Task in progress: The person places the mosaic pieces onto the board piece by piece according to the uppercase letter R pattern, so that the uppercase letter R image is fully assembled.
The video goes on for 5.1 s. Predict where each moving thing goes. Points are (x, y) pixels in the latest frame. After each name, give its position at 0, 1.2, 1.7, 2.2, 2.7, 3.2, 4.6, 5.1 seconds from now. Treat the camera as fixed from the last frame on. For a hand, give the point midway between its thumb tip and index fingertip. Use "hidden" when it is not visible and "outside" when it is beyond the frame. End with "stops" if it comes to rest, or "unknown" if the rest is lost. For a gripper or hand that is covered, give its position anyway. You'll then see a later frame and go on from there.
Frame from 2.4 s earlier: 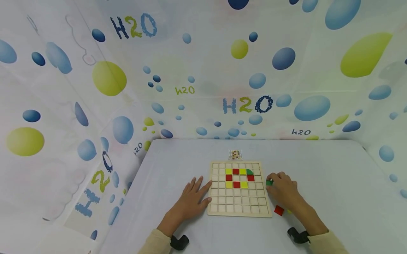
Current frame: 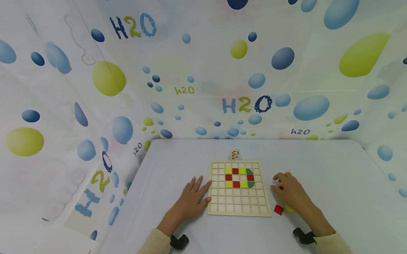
red square tile: (281, 188) (276, 185) (270, 184) (242, 185) (231, 191) stops
yellow square tile: hidden hidden hidden (280, 195) (280, 195) (280, 195) (275, 188) (268, 185)
right hand: (268, 185) (269, 187) (263, 185) (235, 186) (224, 195) (224, 194) (268, 189) (262, 186)

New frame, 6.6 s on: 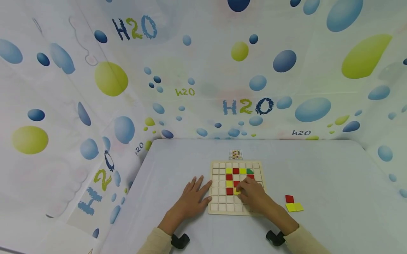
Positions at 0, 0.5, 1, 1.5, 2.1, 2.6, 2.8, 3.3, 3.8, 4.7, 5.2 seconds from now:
yellow square tile: (299, 207) (299, 207) (299, 208) (299, 209) (291, 188) (242, 194) (234, 198) (229, 200) stops
right hand: (233, 195) (273, 198) (289, 200) (291, 208) (284, 190) (234, 196) (228, 200) (223, 202) (225, 202) (277, 193) (279, 195)

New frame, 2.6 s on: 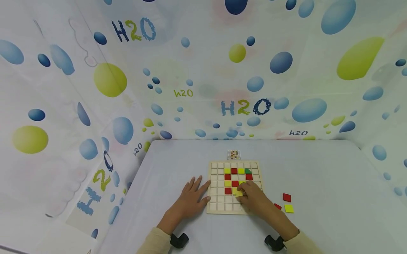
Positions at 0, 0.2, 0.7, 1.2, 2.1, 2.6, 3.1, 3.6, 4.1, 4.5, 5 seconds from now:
yellow square tile: (240, 193) (233, 198) (227, 199) stops
red square tile: (287, 198) (287, 198) (287, 198) (287, 198) (287, 198) (284, 192) (280, 191) (261, 191) (244, 198) stops
right hand: (233, 196) (226, 200) (222, 202) (223, 202) (274, 192) (276, 194) (272, 193) (253, 193) (237, 199) stops

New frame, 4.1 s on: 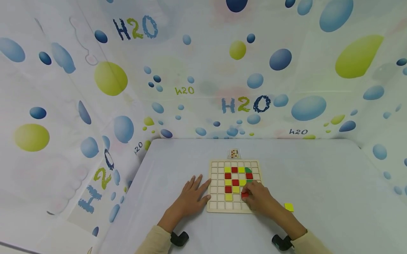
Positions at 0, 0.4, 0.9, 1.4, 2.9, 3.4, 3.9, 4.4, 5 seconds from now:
red square tile: hidden hidden hidden hidden (243, 200) (229, 205) stops
right hand: (238, 197) (236, 201) (239, 200) (259, 201) (237, 201) (222, 208) (223, 208) (240, 206) (278, 208)

